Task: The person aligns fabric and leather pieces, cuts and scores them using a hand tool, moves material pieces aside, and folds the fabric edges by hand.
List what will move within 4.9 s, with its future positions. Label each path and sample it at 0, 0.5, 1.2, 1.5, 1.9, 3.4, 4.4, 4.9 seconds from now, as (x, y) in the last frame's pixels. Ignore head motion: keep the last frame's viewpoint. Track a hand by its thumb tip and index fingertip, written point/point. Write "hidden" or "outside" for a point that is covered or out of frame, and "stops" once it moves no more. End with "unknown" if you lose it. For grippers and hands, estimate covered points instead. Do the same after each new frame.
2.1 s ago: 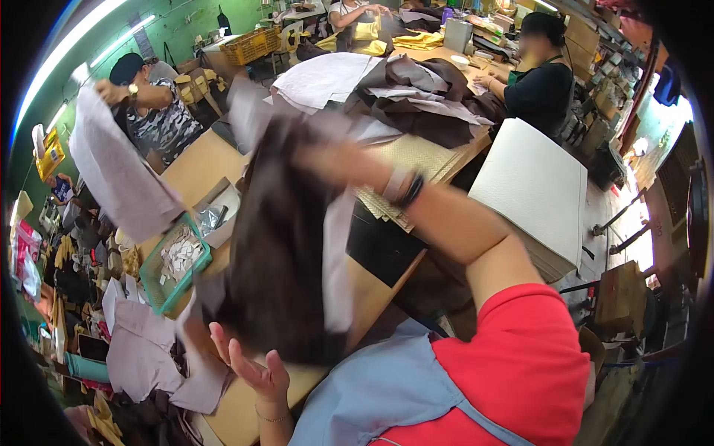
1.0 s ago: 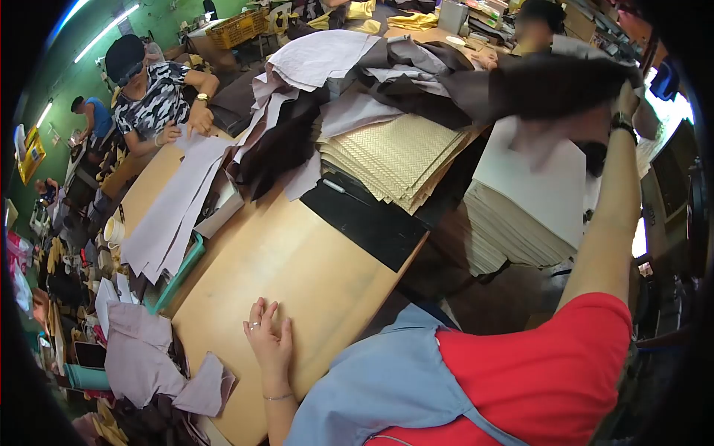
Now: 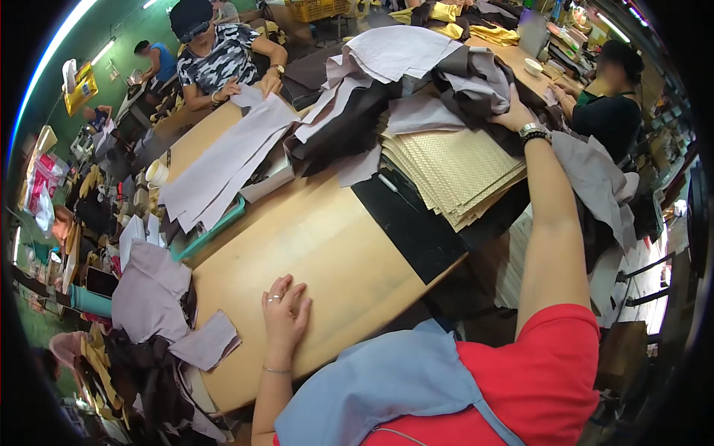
brown and lilac sewn fabric piece: (477, 85) (461, 112) (452, 124) (457, 122) (448, 145) (377, 274) (614, 136) (590, 204)
left hand: (308, 302)/(303, 289) (309, 300)/(302, 289) (308, 301)/(302, 290) (308, 301)/(302, 289) (309, 298)/(297, 278) (284, 296)/(265, 280) (318, 296)/(314, 280) (324, 298)/(323, 284)
right hand: (487, 119)/(508, 88) (409, 180)/(413, 148) (458, 95)/(465, 81) (433, 138)/(438, 132) (408, 177)/(395, 149) (462, 208)/(460, 195) (575, 158)/(594, 140) (539, 157)/(564, 124)

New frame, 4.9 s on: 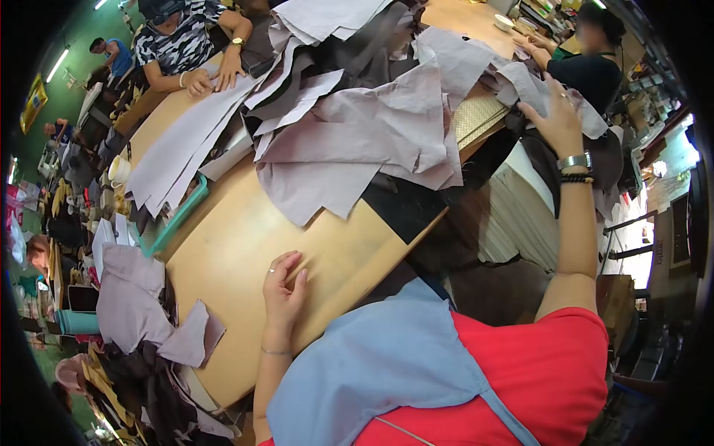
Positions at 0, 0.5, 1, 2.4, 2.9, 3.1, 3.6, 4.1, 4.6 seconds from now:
large lilac fabric piece: (357, 145) (356, 143) (395, 115) (610, 152) (610, 152) (610, 152) (610, 152) (610, 152) hidden
crumpled lilac and brown fabric piece: (466, 62) (466, 62) (466, 62) (492, 75) (548, 77) (541, 71) (531, 67) (530, 84) (508, 63)
right hand: (519, 106)/(544, 74) (394, 154)/(381, 131) (447, 74)/(441, 56) (413, 55)/(399, 42) (578, 145)/(578, 145) (577, 136)/(581, 144) (550, 71)/(564, 43) (552, 139)/(553, 116) (522, 60)/(530, 42)

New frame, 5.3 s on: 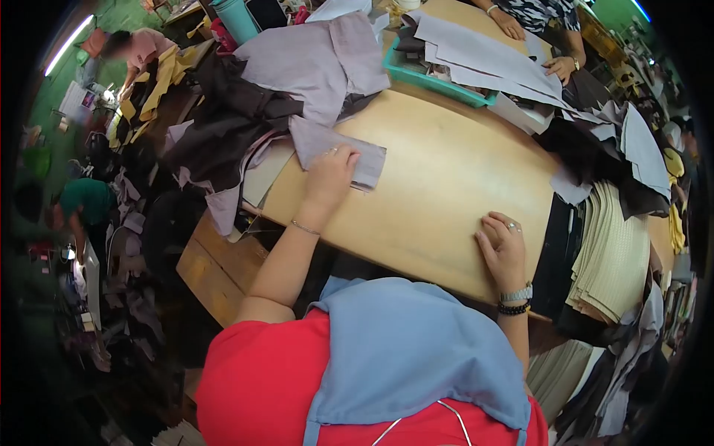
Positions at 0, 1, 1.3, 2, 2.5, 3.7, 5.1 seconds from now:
small lilac fabric piece: (340, 153) (400, 131) (400, 83) hidden hidden (419, 72) (419, 72)
brown panel with lilac end flaps: (251, 111) (251, 111) (251, 111) (373, 45) (406, 90) (325, 4) (404, 216)
left hand: (355, 159)/(352, 155) (355, 118)/(354, 111) (364, 57)/(373, 53) (370, 93)/(312, 69) (505, 140)/(450, 75) (177, 42)/(179, 11) (462, 180)/(455, 182)
right hand: (480, 235)/(487, 220) (432, 151)/(434, 129) (459, 115)/(492, 103) unknown

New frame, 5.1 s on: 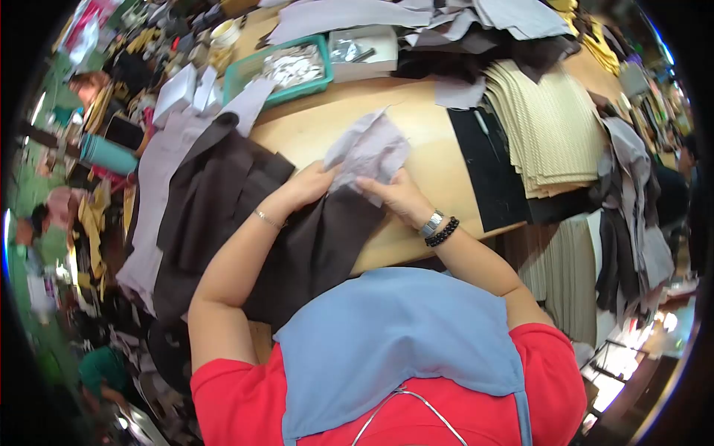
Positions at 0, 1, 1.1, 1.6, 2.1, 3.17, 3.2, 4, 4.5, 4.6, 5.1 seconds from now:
brown panel with lilac end flaps: (307, 234) (330, 231) (337, 228) (343, 219) (345, 232) (355, 231) (358, 229) (329, 238) (314, 236) stops
gray-handled awl tool: (482, 123) (482, 123) (482, 123) (482, 123) (482, 123) (482, 123) (482, 123) (470, 143) (428, 165) (428, 165) (417, 176)
left hand: (344, 165)/(345, 169) (337, 173)/(328, 173) (335, 176)/(328, 173) (353, 149)/(354, 145) (370, 194)/(369, 188) (390, 199)/(383, 154) (391, 201)/(382, 153) (381, 232)/(369, 177) unknown
right hand: (361, 175)/(357, 165) (393, 229)/(385, 207) (398, 225)/(395, 203) (425, 151)/(422, 147) (421, 161)/(422, 141) (405, 195)/(411, 165) (409, 192)/(416, 164) (463, 146)/(464, 134) (420, 167)/(420, 161) (421, 167)/(422, 160) (410, 179)/(411, 170)

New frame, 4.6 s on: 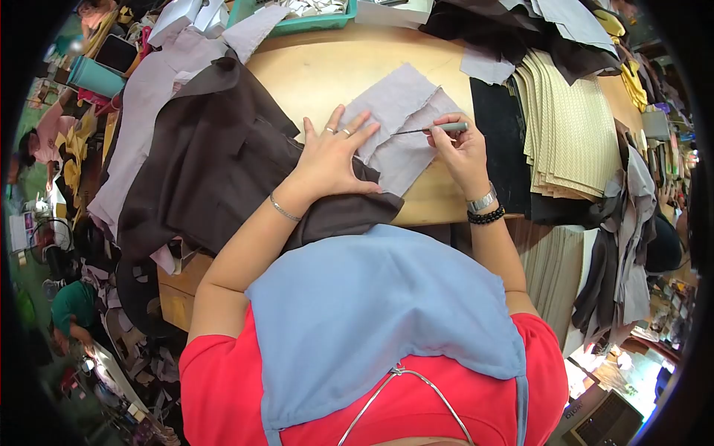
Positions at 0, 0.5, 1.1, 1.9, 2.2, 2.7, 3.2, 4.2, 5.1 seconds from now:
gray-handled awl tool: (442, 128) (428, 137) (415, 146) (442, 123) (436, 122) (430, 124) stops
right hand: (433, 129)/(435, 122) (419, 138)/(421, 129) (406, 149)/(408, 140) (434, 123)/(435, 117) (428, 122)/(428, 118) (428, 121)/(424, 120) (420, 122)/(418, 121) (427, 121)/(423, 117) (427, 120)/(422, 115)

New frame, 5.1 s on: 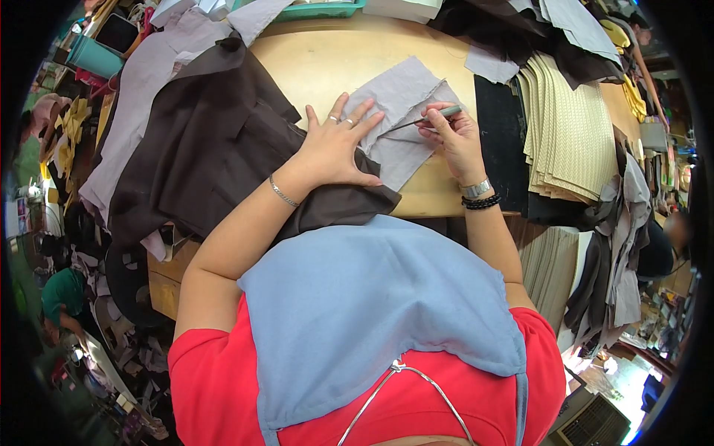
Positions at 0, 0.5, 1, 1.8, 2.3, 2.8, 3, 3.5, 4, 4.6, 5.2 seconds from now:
gray-handled awl tool: (431, 117) (429, 117) (417, 122) (416, 121) (419, 121) (420, 122) (418, 122) (408, 124) (412, 128) (464, 116) (448, 115)
right hand: (432, 113)/(427, 107) (429, 113)/(425, 109) (414, 115)/(410, 118) (415, 114)/(411, 118) (416, 114)/(413, 118) (418, 114)/(414, 116) (415, 115)/(412, 117) (404, 118)/(401, 122) (414, 119)/(406, 128) (454, 115)/(456, 107) (432, 116)/(436, 108)

